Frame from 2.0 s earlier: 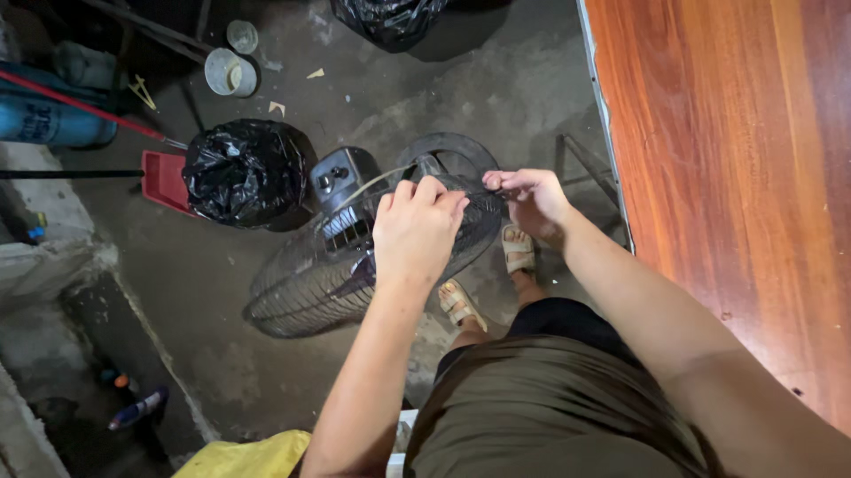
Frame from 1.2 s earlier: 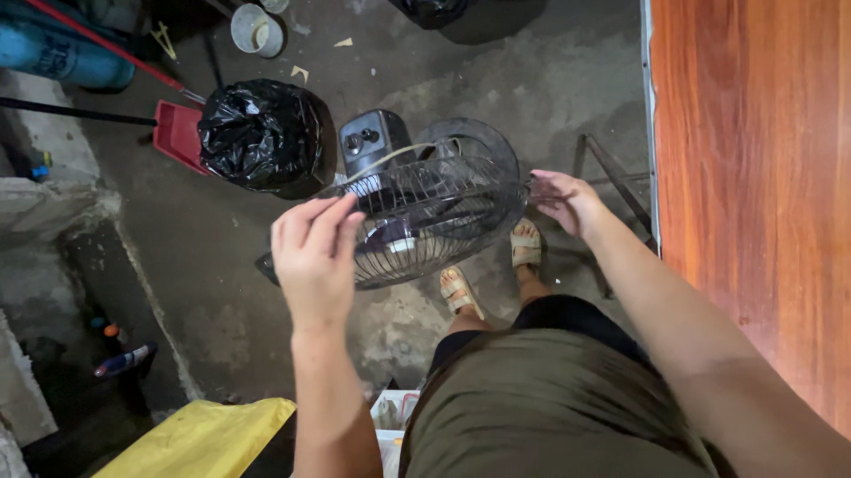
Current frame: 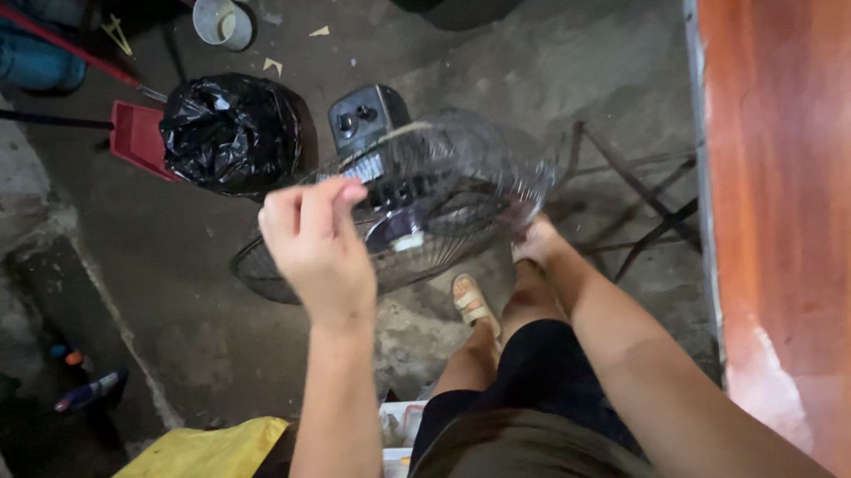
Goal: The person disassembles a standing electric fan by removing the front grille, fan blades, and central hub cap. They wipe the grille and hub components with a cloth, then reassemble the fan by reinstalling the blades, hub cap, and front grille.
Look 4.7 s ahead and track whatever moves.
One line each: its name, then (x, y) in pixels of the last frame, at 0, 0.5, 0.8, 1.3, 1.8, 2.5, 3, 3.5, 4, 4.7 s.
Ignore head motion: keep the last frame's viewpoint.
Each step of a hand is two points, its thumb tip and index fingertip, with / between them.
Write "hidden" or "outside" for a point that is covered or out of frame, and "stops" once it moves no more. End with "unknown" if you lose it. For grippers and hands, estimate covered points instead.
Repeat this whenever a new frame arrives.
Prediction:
front wire fan grille: (425, 212) (452, 200) (455, 200) (456, 200) (455, 205) (465, 200) (425, 234) (404, 263) (403, 293) (847, 88)
black standing fan with rear grille: (388, 186) (390, 166) (395, 167) (402, 165) (409, 160) (413, 161) (390, 170) (405, 191) stops
left hand: (349, 187)/(351, 186) (370, 145)/(366, 145) (369, 155)/(370, 151) (382, 151)/(376, 147) (370, 144)/(360, 139) (385, 140)/(380, 140) (382, 164)/(371, 160) (339, 300)/(314, 289) (314, 268)/(317, 263) (421, 256)/(442, 266)
right hand: (515, 198)/(505, 193) (510, 182)/(502, 180) (515, 186)/(509, 182) (478, 223)/(460, 228) (447, 240)/(431, 243) (402, 259)/(391, 254) (565, 175)/(561, 172) (515, 184)/(516, 176) (522, 207)/(513, 208) outside

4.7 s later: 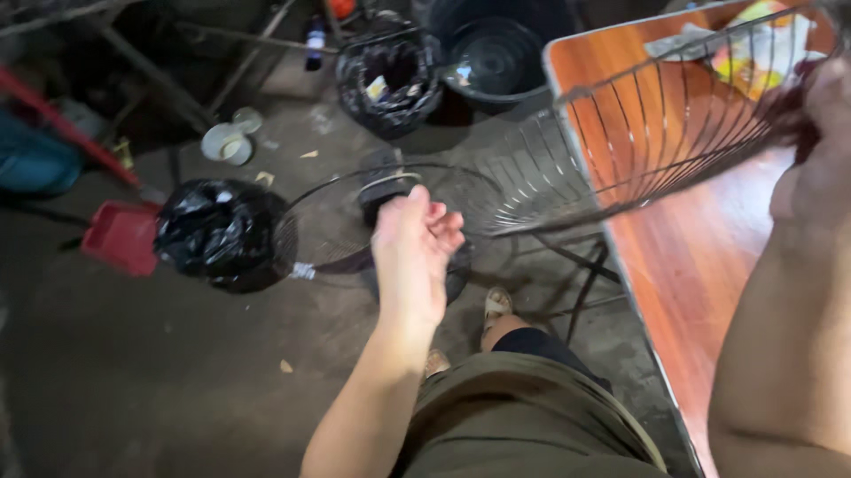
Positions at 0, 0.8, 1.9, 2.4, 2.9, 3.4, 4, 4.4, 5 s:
front wire fan grille: (645, 153) (718, 204) (696, 227) (736, 211) (736, 211) (736, 211) (720, 217) stops
white cleaning wipe: hidden (767, 86) (744, 100) (846, 75) (712, 225) (776, 242) (664, 195) (666, 251) (721, 177)
left hand: (425, 187)/(435, 209) (609, 268)/(599, 238) (557, 255)/(535, 240) (558, 231)/(539, 218) (691, 200)/(685, 206) (601, 194)/(575, 166) (581, 189)/(577, 181) (589, 187)/(583, 178) (590, 184)/(584, 173)
right hand: (824, 78)/(803, 91) outside (751, 103)/(777, 109) outside (760, 244)/(746, 244) (783, 247)/(776, 241) (625, 204)/(647, 182) (678, 269)/(656, 253) (702, 155)/(733, 153)

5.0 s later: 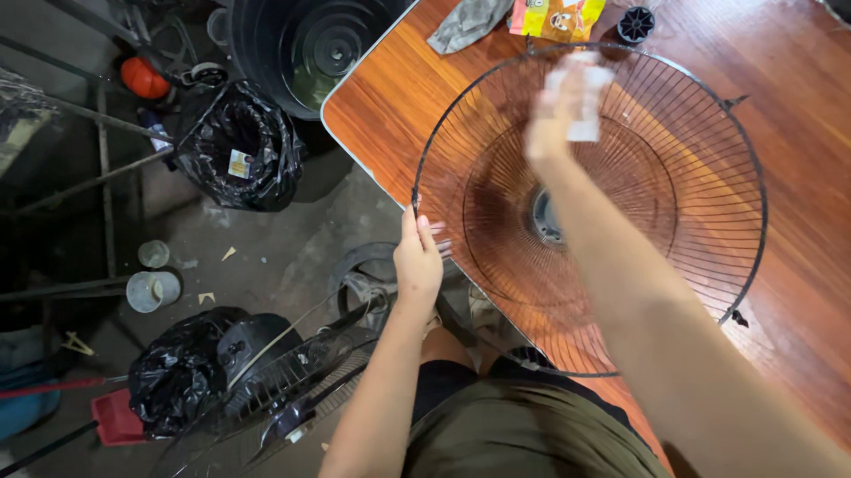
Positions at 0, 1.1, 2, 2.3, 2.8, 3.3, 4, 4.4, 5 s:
front wire fan grille: (565, 212) (573, 206) (579, 212) (582, 195) (571, 195) (561, 189) (563, 187) (569, 189) (566, 193)
white cleaning wipe: (578, 96) (607, 48) (571, 335) (648, 298) (640, 223) (562, 195) (498, 189) (555, 120) (673, 174)
left hand: (424, 219)/(418, 199) (435, 225)/(420, 198) (430, 224)/(418, 201) (440, 229)/(421, 206) (422, 220)/(420, 201) (403, 213)/(404, 194) (407, 211)/(404, 193) (413, 209)/(409, 190) (416, 204)/(414, 186)
right hand: (545, 79)/(582, 51) (566, 64)/(587, 28) (580, 377)/(542, 346) (663, 331)/(627, 305) (582, 270)/(602, 229) (604, 206)/(582, 189) (489, 245)/(471, 209) (601, 135)/(591, 128) (676, 203)/(677, 158)

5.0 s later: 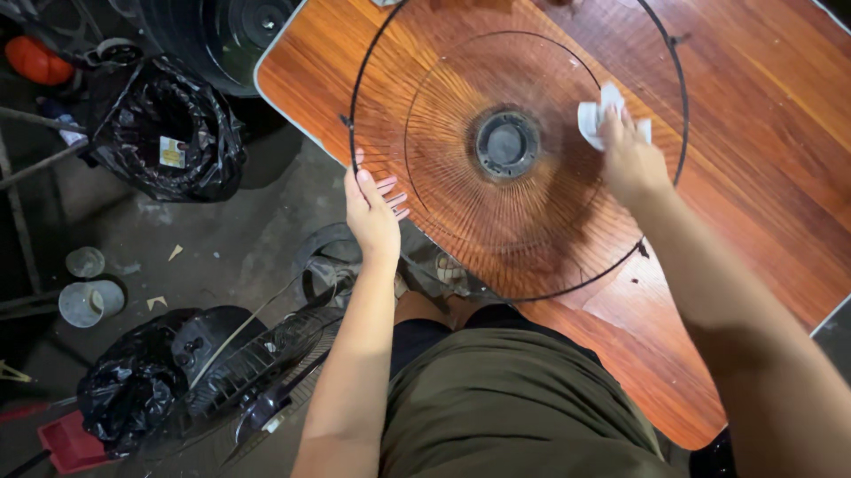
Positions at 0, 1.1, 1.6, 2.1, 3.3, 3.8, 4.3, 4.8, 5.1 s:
front wire fan grille: (507, 142) (512, 149) (523, 151) (528, 148) (578, 126) (578, 126) hidden hidden hidden
white cleaning wipe: (609, 119) (469, 277) (730, 158) (603, 160) (544, 137) (515, 182) hidden hidden hidden
translucent purple fan blades: (263, 412) (263, 412) (263, 412) (263, 412) (263, 412) (263, 412) (263, 412) (249, 355) (252, 352)
white hub cap: (273, 424) (273, 424) (273, 424) (273, 424) (273, 424) (273, 424) (273, 424) (273, 424) (246, 381)
left hand: (363, 172)/(360, 155) (369, 170)/(366, 154) (374, 169)/(370, 152) (374, 164)/(371, 146) (390, 167)/(378, 158) (350, 351)/(346, 363) (245, 388)/(218, 370) (252, 348)/(254, 334) (253, 347)/(253, 329)
right hand: (616, 148)/(612, 104) (509, 293)/(476, 278) (720, 181)/(732, 156) (628, 154)/(624, 143) (599, 132)/(565, 113) (417, 268)/(428, 273) (319, 362)/(325, 346) (292, 350)/(305, 336) (286, 348)/(300, 331)

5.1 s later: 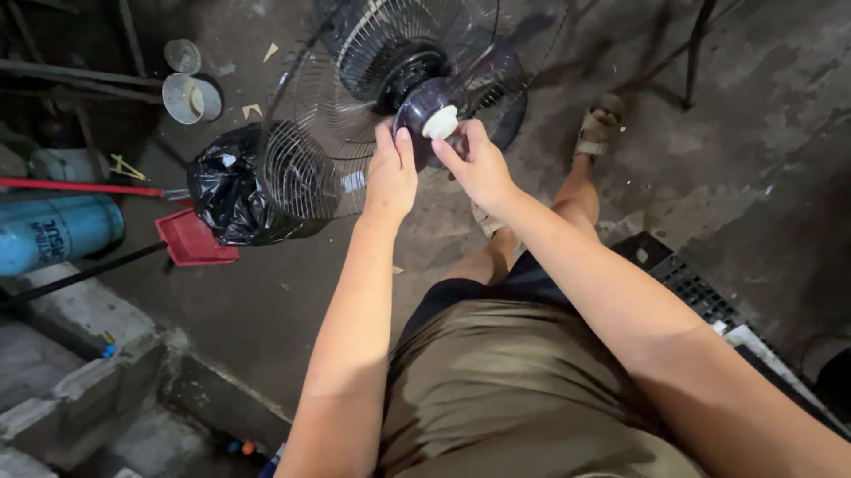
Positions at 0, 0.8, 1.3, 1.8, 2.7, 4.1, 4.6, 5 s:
white hub cap: (440, 122) (455, 124) (449, 125) (435, 128) (434, 124) (472, 134) (502, 130) (489, 150)
left hand: (402, 132)/(397, 117) (420, 125)/(414, 103) (420, 131)/(409, 106) (417, 132)/(406, 109) (416, 127)/(406, 104) (409, 120)/(401, 100) (449, 129)/(411, 77) (450, 122)/(426, 81)
right hand: (436, 145)/(449, 133) (442, 130)/(463, 139) (486, 113)/(448, 141) (454, 134)/(460, 124) (442, 152)/(467, 115) (496, 113)/(466, 135) (520, 121)/(501, 110) (490, 123)/(478, 130)

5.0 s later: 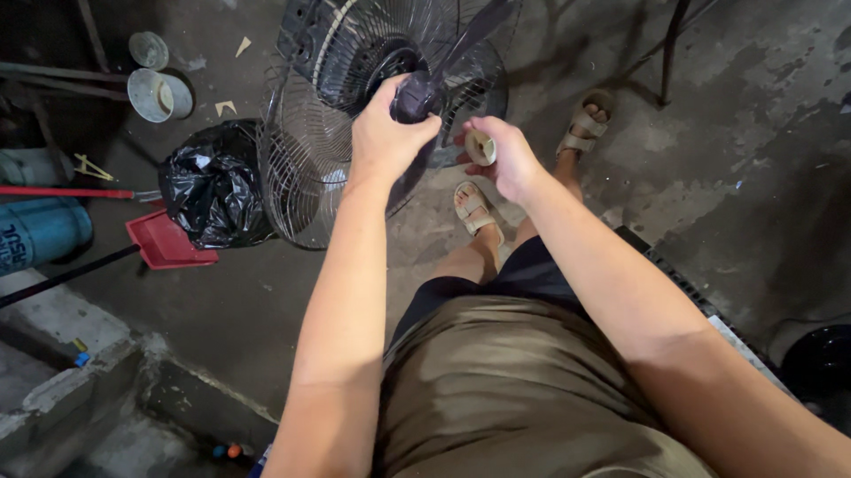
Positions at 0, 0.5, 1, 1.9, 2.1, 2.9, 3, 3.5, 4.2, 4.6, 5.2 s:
black standing fan with rear grille: (372, 64) (372, 64) (372, 64) (372, 64) (372, 64) (372, 64) (372, 64) (372, 64) (372, 117) (377, 119) (366, 123)
translucent purple fan blades: (416, 98) (425, 93) (484, 140) outside outside outside outside hidden hidden hidden hidden
white hub cap: (480, 147) (467, 74) (454, 10) outside outside outside outside hidden hidden hidden hidden
black grille retaining nut: hidden hidden (389, 135) (389, 135) (389, 135) (389, 135) (389, 135) (389, 135) (404, 126) (404, 131) (397, 124)
left hand: (438, 119)/(412, 76) (442, 124)/(424, 69) (488, 170)/(480, 118) outside outside outside outside (361, 186)/(351, 185) (306, 141)/(291, 103) (313, 141)/(297, 105) (309, 139)/(290, 104)
right hand: (479, 118)/(466, 126) (440, 72)/(445, 44) (416, 18)/outside outside outside outside outside (410, 163)/(418, 128) (397, 151)/(418, 107) (402, 162)/(403, 146) (396, 125)/(415, 116)

